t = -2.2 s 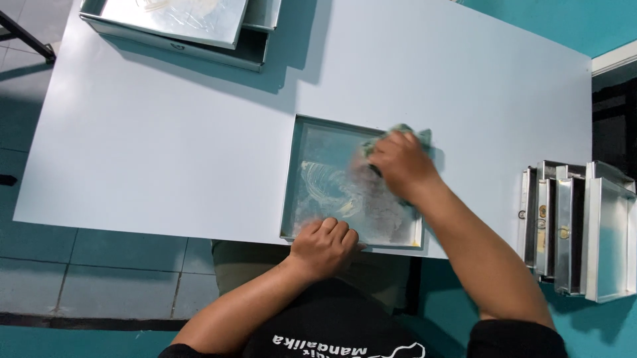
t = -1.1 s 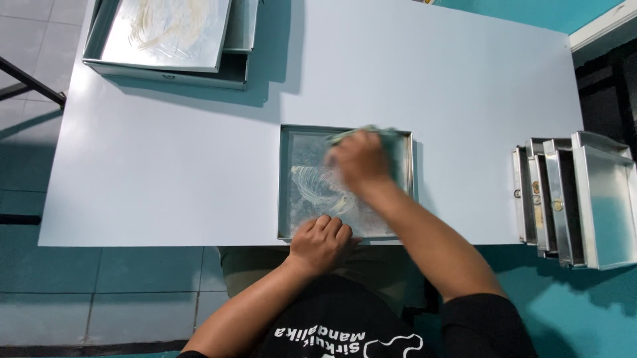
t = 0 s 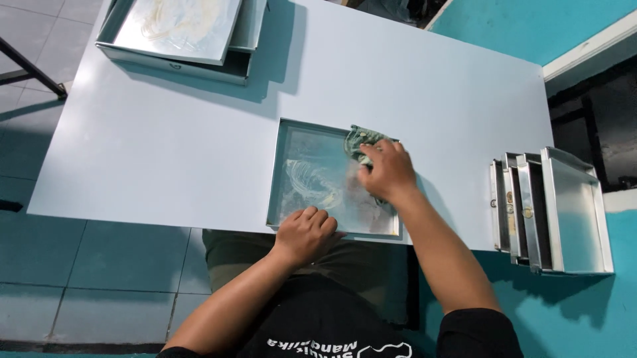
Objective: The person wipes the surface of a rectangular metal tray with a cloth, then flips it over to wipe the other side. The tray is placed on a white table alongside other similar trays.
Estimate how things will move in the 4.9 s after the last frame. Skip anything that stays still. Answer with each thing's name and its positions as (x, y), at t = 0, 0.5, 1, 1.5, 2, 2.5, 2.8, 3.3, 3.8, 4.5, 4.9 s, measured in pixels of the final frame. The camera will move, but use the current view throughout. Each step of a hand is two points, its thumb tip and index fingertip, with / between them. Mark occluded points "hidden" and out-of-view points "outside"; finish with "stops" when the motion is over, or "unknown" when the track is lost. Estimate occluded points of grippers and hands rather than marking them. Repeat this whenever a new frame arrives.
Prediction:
green cloth: (364, 147) (307, 156) (351, 161) (303, 161) (340, 160) (328, 162) (372, 169) (293, 156) (358, 163) (380, 166) (294, 140)
right hand: (363, 169)/(362, 148) (317, 171)/(312, 165) (359, 165)/(355, 164) (316, 171)/(313, 169) (344, 164)/(340, 163) (333, 168)/(332, 167) (377, 172)/(376, 172) (300, 162)/(299, 162) (360, 166)/(360, 166) (388, 172)/(389, 171) (298, 151)/(294, 153)

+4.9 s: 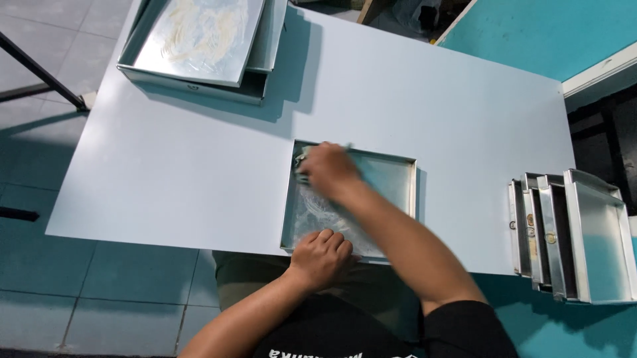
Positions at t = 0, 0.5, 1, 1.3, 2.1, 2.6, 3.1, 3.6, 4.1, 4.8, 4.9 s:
green cloth: (309, 161) (396, 182) (337, 156) (426, 176) (387, 170) (377, 207) (386, 242) (381, 211) (359, 209) (372, 206) (372, 206)
left hand: (350, 253)/(342, 252) (353, 253)/(342, 251) (349, 255)/(340, 253) (356, 255)/(342, 252) (355, 255)/(340, 255) (357, 253)/(342, 256) (355, 255)/(342, 256) (363, 272)/(353, 254) (284, 221)/(283, 205) stops
right hand: (313, 172)/(308, 174) (407, 186)/(403, 193) (305, 163)/(305, 168) (392, 172)/(393, 178) (397, 171)/(392, 175) (397, 207)/(389, 215) (401, 248)/(395, 251) (374, 217)/(378, 200) (369, 216)/(361, 207) (392, 215)/(380, 207) (389, 212)/(378, 206)

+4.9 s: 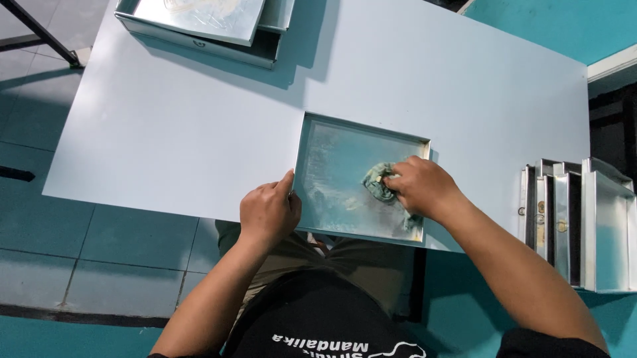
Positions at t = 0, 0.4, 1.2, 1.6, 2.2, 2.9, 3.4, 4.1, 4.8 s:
green cloth: (382, 184) (322, 166) (338, 156) (345, 144) (344, 145) (356, 170) (344, 176) (421, 192) (376, 185)
right hand: (399, 192)/(388, 184) (316, 167)/(312, 170) (311, 167)/(311, 174) (316, 155)/(324, 164) (311, 156)/(314, 165) (370, 173)/(361, 177) (358, 183)/(345, 182) (404, 203)/(399, 204) (360, 201)/(355, 201)

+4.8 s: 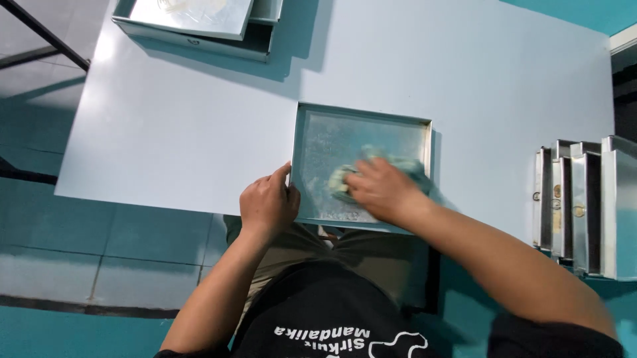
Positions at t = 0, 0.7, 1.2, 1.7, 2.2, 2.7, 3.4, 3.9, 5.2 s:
green cloth: (376, 172) (339, 164) (410, 181) (341, 169) (373, 202) (336, 178) (376, 202) (332, 179) (364, 152)
right hand: (360, 189)/(355, 190) (306, 183)/(299, 179) (398, 198)/(385, 193) (318, 197)/(303, 187) (380, 206)/(379, 207) (312, 203)/(300, 211) (390, 204)/(388, 212) (324, 191)/(317, 197) (373, 146)/(363, 142)

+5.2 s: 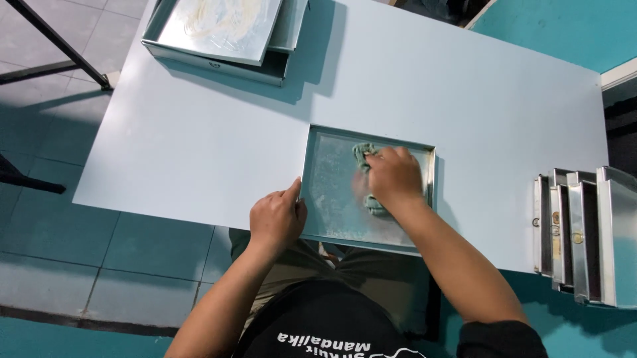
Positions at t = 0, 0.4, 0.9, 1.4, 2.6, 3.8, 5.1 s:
green cloth: (370, 174) (335, 158) (345, 186) (347, 194) (329, 200) (353, 172) (393, 177)
right hand: (379, 169)/(370, 165) (317, 147)/(318, 147) (316, 211)/(312, 214) (321, 224)/(314, 230) (333, 218)/(324, 214) (350, 160)/(356, 154) (388, 178)/(382, 166)

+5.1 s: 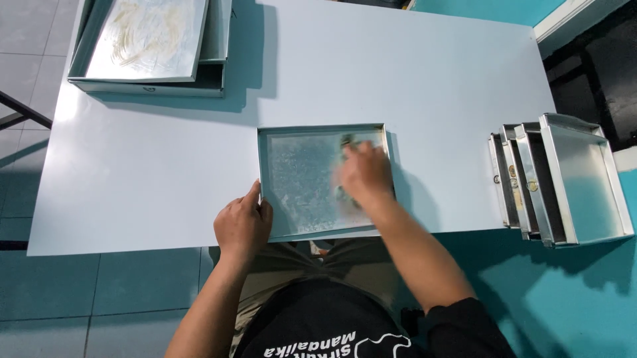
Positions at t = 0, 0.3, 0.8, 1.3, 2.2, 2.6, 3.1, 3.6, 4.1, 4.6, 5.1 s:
green cloth: (350, 164) (280, 187) (348, 156) (283, 161) (318, 194) (364, 199) (367, 195) (343, 146) (316, 197) (295, 152) (325, 179)
left hand: (261, 203)/(258, 187) (261, 204)/(258, 186) (262, 202)/(257, 188) (259, 200)/(256, 185) (268, 196)/(261, 177) (266, 193)/(261, 176) (339, 233)/(331, 225) (334, 230)/(326, 228) (338, 227)/(322, 230) (335, 225)/(321, 231) (329, 227)/(321, 230)
right hand: (346, 166)/(338, 156) (287, 196)/(275, 187) (350, 152)/(353, 141) (273, 156)/(265, 154) (297, 225)/(291, 231) (360, 207)/(366, 216) (370, 210)/(375, 175) (363, 142)/(362, 129) (331, 202)/(327, 176) (295, 146)/(305, 125) (340, 185)/(331, 165)

